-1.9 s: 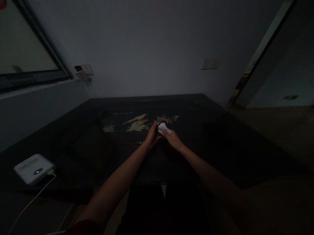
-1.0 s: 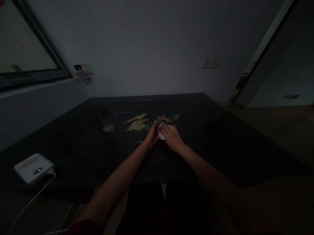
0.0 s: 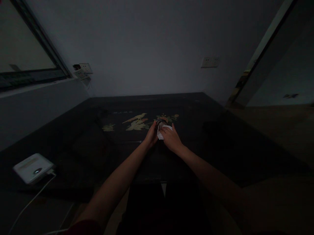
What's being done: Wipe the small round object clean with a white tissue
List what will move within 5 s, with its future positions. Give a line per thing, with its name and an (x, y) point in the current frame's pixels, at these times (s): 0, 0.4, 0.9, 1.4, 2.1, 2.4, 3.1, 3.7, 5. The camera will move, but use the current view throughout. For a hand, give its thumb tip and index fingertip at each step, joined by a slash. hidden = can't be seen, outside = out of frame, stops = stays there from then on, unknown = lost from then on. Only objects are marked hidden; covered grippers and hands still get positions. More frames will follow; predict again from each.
right hand: (164, 134)/(158, 130) (163, 135)/(158, 128) (162, 135)/(159, 131) (162, 129)/(159, 128) (161, 134)/(157, 131) (163, 134)/(157, 129) (163, 135)/(158, 131) (161, 127)/(159, 130) (161, 134)/(158, 129)

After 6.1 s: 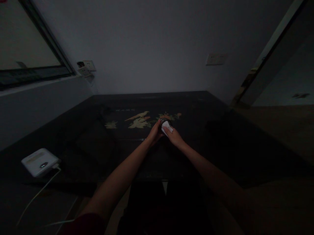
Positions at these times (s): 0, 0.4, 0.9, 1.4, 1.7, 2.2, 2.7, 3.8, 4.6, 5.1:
right hand: (163, 127)/(161, 127) (164, 133)/(160, 130) (165, 132)/(160, 128) (161, 130)/(157, 127) (163, 127)/(161, 125) (167, 134)/(160, 129) (168, 134)/(160, 129) (167, 132)/(161, 127) (159, 136)/(158, 128) (163, 133)/(162, 126)

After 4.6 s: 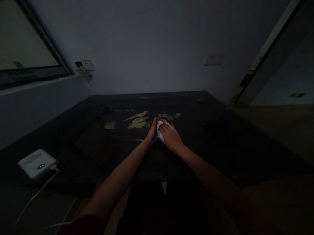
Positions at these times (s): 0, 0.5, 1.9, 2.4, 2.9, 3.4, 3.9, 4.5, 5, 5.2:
right hand: (158, 136)/(157, 128) (162, 133)/(161, 126) (165, 132)/(162, 129) (162, 131)/(162, 133) (162, 126)/(159, 126) (163, 128)/(161, 123) (162, 132)/(162, 131) (158, 135)/(161, 125) (159, 133)/(159, 129) (160, 132)/(159, 129)

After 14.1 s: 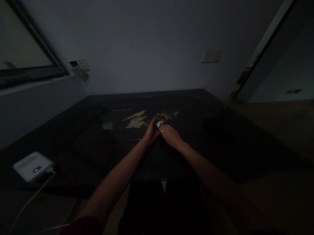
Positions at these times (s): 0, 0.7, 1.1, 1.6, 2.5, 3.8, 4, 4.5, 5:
small round glass dish: (160, 123) (156, 120) (155, 120) (156, 120) (161, 122) (165, 124) (169, 123) (166, 122) (165, 123)
white tissue: (160, 125) (166, 124) (169, 125) (170, 126) (170, 132) (163, 132) (163, 132) (163, 132) (157, 122)
left hand: (155, 119)/(161, 120) (151, 117)/(156, 117) (148, 116)/(156, 116) (149, 116)/(158, 116) (155, 117)/(161, 117) (158, 123)/(157, 121) (156, 127)/(154, 122) (159, 126)/(160, 125) (157, 121)/(159, 119)
right hand: (161, 131)/(158, 130) (166, 122)/(165, 125) (170, 121)/(169, 122) (171, 123)/(171, 120) (171, 123)/(172, 121) (170, 118)/(167, 120) (173, 116)/(171, 118) (171, 118)/(172, 120) (169, 120)/(170, 120)

